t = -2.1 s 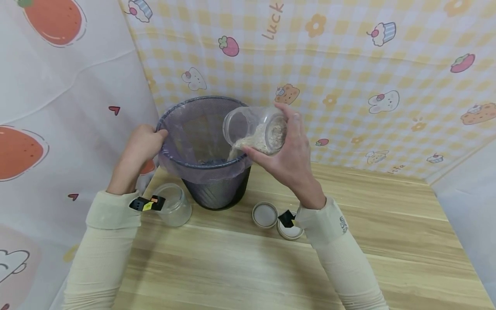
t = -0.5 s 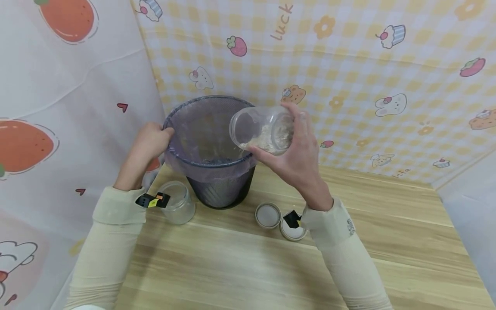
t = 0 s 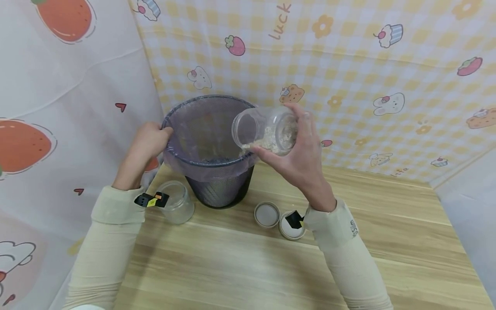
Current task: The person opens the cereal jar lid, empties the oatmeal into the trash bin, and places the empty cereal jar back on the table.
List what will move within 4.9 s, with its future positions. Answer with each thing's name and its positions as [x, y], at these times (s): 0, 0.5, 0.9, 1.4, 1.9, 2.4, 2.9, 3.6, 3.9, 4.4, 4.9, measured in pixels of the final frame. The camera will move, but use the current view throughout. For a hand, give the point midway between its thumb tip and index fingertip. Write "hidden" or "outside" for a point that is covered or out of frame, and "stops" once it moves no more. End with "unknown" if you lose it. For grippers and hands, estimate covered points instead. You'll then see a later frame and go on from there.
clear plastic cereal jar: [263, 130] [263, 130] [261, 129] [260, 127] [259, 127] [258, 126] [257, 126] [255, 125] stops
right hand: [265, 126] [263, 125] [261, 124] [259, 124] [259, 122] [258, 121] [257, 121] [255, 119] stops

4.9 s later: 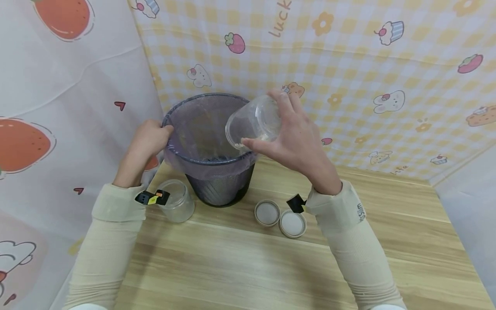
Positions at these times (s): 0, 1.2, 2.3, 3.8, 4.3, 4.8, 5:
right hand: [252, 117] [253, 116] [249, 115] [244, 113] [243, 113] stops

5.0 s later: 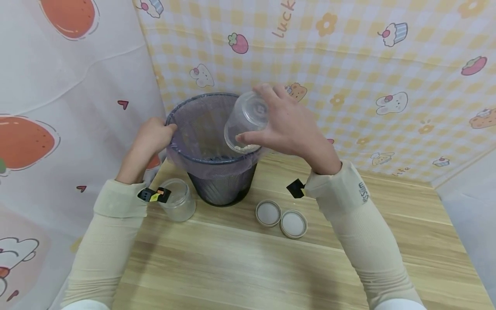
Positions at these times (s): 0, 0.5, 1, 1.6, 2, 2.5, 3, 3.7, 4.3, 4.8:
clear plastic cereal jar: [247, 121] [246, 122] [244, 123] [242, 123] [242, 124] [239, 125] [236, 129] [226, 124] [222, 119] [228, 131]
right hand: [242, 112] [240, 111] [238, 112] [235, 115] [232, 115] [230, 116] [225, 123] [216, 118] [212, 111] [216, 124]

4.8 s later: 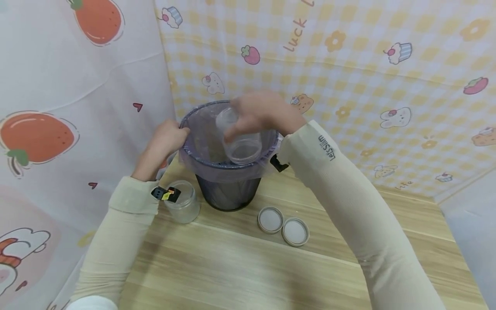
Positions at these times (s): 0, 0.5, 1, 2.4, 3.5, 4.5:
clear plastic cereal jar: [239, 136] [235, 136] [232, 139] [244, 124] [250, 132] [275, 133]
right hand: [228, 129] [224, 124] [225, 134] [235, 119] [244, 127] [283, 131]

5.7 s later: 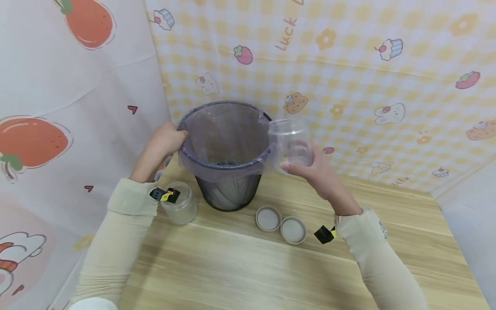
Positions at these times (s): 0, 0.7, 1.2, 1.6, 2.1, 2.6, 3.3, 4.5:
clear plastic cereal jar: [291, 145] [300, 155] [323, 175] [331, 193] [345, 207] [343, 213] [335, 220] [330, 226]
right hand: [285, 154] [287, 163] [316, 177] [325, 193] [338, 208] [337, 213] [332, 220] [329, 225]

